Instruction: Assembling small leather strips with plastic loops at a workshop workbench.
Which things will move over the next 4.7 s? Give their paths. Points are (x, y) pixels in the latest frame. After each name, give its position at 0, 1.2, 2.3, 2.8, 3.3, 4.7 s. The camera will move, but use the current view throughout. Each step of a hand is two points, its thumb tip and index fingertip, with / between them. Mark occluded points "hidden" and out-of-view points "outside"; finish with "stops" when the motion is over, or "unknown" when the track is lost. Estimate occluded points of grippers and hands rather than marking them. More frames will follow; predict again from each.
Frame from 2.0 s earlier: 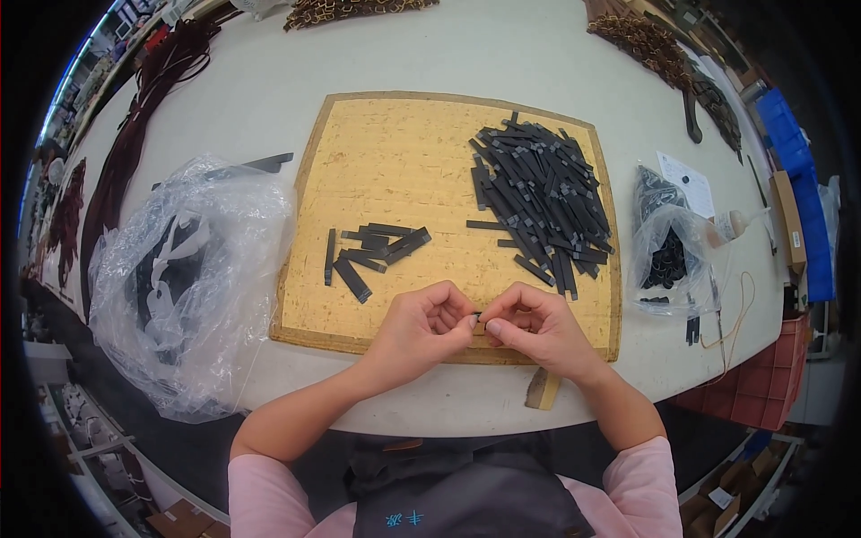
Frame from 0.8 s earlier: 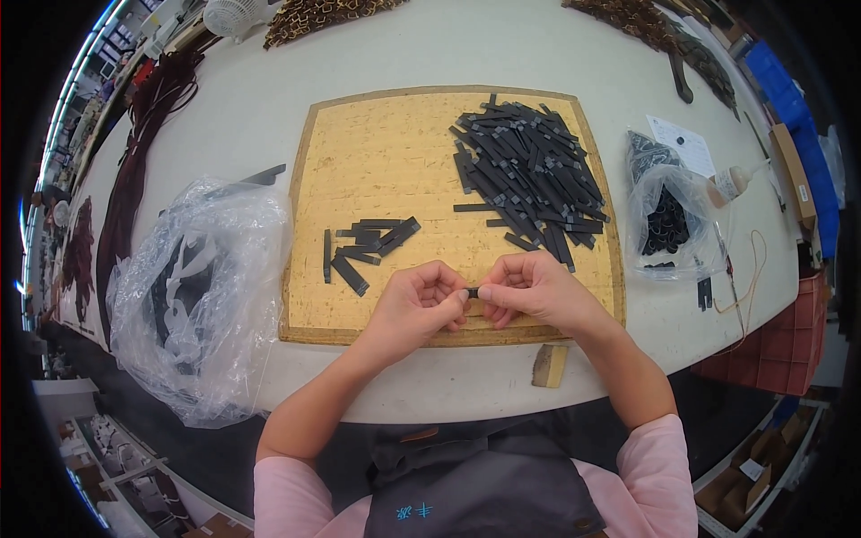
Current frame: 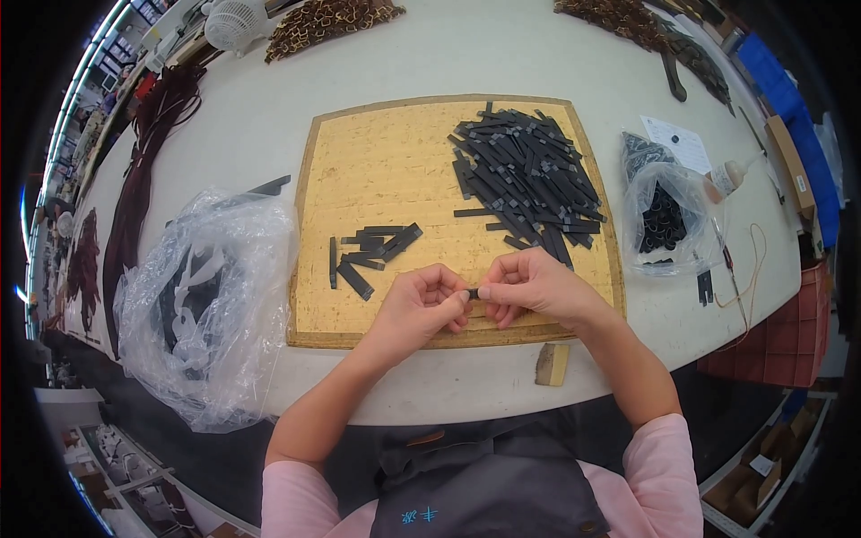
small black leather loop: (474, 293) (472, 293) (471, 291) (471, 295) (476, 310) (480, 316)
left hand: (467, 294)/(465, 295) (466, 292)/(464, 295) (466, 292)/(465, 293) (467, 301)/(464, 299) (468, 323)/(463, 309) (461, 326)/(468, 308)

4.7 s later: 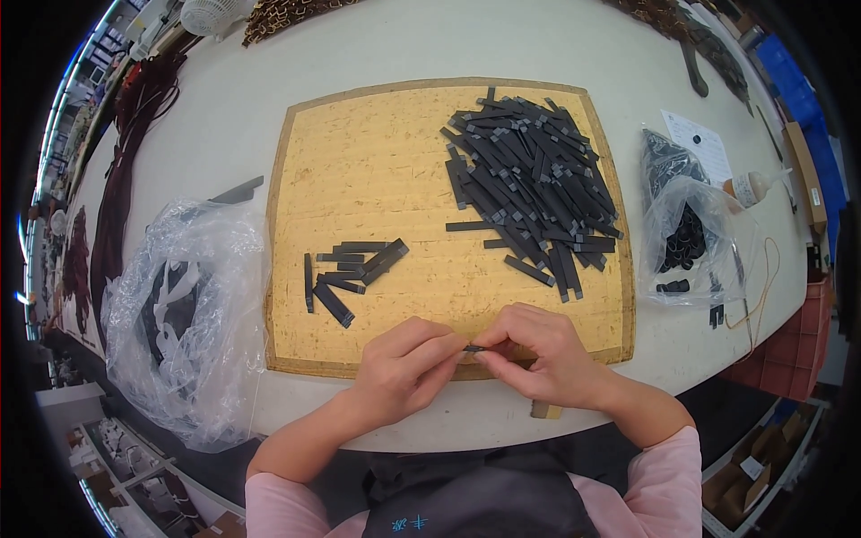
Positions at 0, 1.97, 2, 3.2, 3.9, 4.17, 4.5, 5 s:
left hand: (453, 357)/(460, 341) (449, 354)/(460, 345) (449, 355)/(459, 346) (452, 352)/(454, 346) (464, 346)/(461, 331) (465, 344)/(463, 333) (464, 343)/(466, 335) (447, 335)/(451, 332)
right hand: (485, 358)/(484, 347) (470, 363)/(474, 352) (470, 364)/(475, 352) (470, 356)/(478, 349) (485, 338)/(475, 321) (487, 340)/(475, 322) (488, 342)/(477, 324) (472, 345)/(461, 320)

